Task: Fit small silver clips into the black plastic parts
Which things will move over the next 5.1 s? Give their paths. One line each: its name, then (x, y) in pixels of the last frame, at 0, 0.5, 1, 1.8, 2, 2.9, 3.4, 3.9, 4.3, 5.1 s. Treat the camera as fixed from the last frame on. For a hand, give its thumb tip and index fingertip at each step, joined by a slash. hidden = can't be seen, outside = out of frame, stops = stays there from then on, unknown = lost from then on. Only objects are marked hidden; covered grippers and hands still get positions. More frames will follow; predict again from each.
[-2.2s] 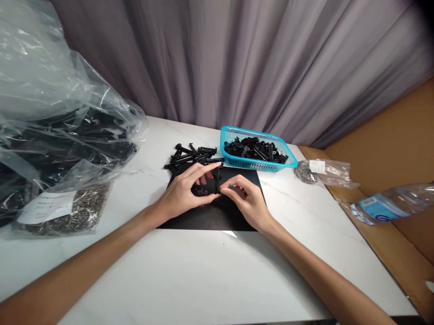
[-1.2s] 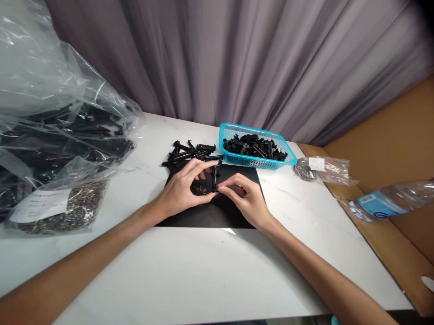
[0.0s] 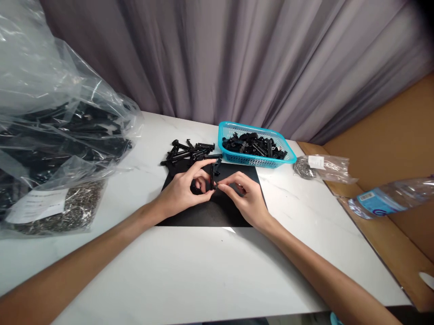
black plastic part: (213, 175) (213, 175) (214, 176) (214, 176) (215, 177) (215, 178) (215, 178) (215, 181) (214, 185) (212, 187)
left hand: (213, 192)/(217, 162) (211, 189)/(217, 161) (213, 190)/(217, 161) (213, 191)/(217, 162) (213, 191)/(218, 163) (213, 193)/(219, 165) (212, 193)/(219, 165) (213, 194)/(220, 168) (212, 191)/(223, 171) (213, 194)/(219, 175)
right hand: (221, 185)/(219, 189) (221, 184)/(220, 188) (220, 185)/(220, 189) (220, 186)/(219, 190) (220, 187)/(219, 190) (219, 188)/(218, 192) (218, 193)/(214, 195) (217, 194)/(217, 197) (215, 197)/(218, 191) (212, 198)/(214, 198)

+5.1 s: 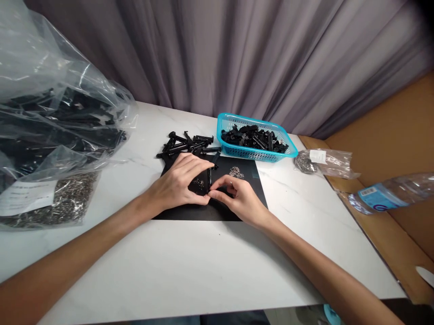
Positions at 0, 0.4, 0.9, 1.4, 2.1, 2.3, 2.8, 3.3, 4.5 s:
thin metal tool: hidden (239, 193) (232, 177) (226, 183) (223, 187) (223, 187) (223, 188) (249, 172) hidden
left hand: (210, 188)/(217, 169) (213, 190)/(213, 164) (212, 188)/(212, 164) (208, 187)/(208, 166) (207, 189)/(208, 171) (208, 190)/(208, 171) (209, 191)/(209, 172) (212, 193)/(212, 169) (216, 199)/(215, 171)
right hand: (209, 192)/(211, 193) (238, 166)/(224, 184) (229, 166)/(226, 179) (223, 175)/(215, 186) (221, 179)/(211, 189) (220, 179)/(212, 190) (221, 181)/(213, 193) (256, 151)/(247, 174) (240, 174)/(237, 175)

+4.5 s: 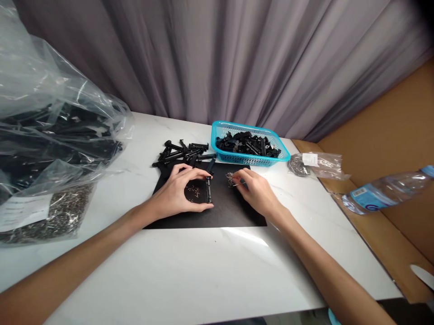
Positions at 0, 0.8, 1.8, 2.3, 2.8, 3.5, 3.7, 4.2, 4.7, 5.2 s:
black plastic part: (208, 190) (210, 196) (211, 197) stops
left hand: (212, 206)/(211, 178) (212, 213)/(212, 185) (214, 214)/(213, 186) stops
right hand: (236, 181)/(233, 182) (236, 180)/(229, 182) (237, 181)/(231, 184) (237, 181)/(231, 185) (237, 180)/(231, 184) (234, 184)/(229, 185) (225, 187)/(223, 189) (218, 187)/(216, 189) stops

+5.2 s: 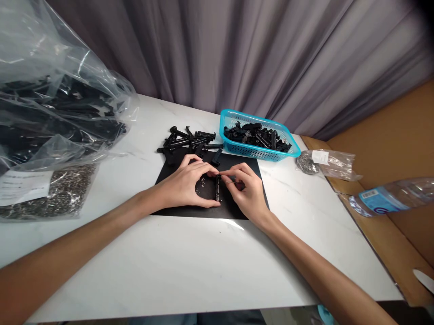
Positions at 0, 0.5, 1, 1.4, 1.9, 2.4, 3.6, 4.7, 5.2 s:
right hand: (226, 177)/(219, 177) (223, 174)/(221, 177) (219, 174)/(222, 178) (220, 170)/(224, 179) (236, 164)/(232, 173) (232, 167)/(226, 176) (231, 172)/(229, 181) (227, 175)/(226, 182) (226, 176)/(226, 182)

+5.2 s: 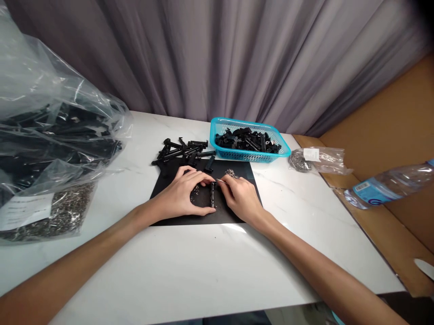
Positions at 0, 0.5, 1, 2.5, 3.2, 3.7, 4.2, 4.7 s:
black plastic part: (212, 194) (212, 194) (213, 194) (212, 186) (212, 187) (211, 184) (233, 149) hidden
left hand: (215, 211)/(215, 184) (215, 211)/(215, 184) (215, 210)/(215, 184) (217, 200)/(214, 175) (217, 202)/(216, 177) (216, 197)/(215, 173) (216, 193)/(215, 167) (214, 192)/(210, 168)
right hand: (220, 182)/(221, 189) (219, 182)/(219, 188) (220, 183)/(219, 187) (217, 187)/(213, 187) (218, 185)/(214, 188) (210, 194)/(215, 199) (238, 157)/(241, 163) (242, 173)/(243, 183)

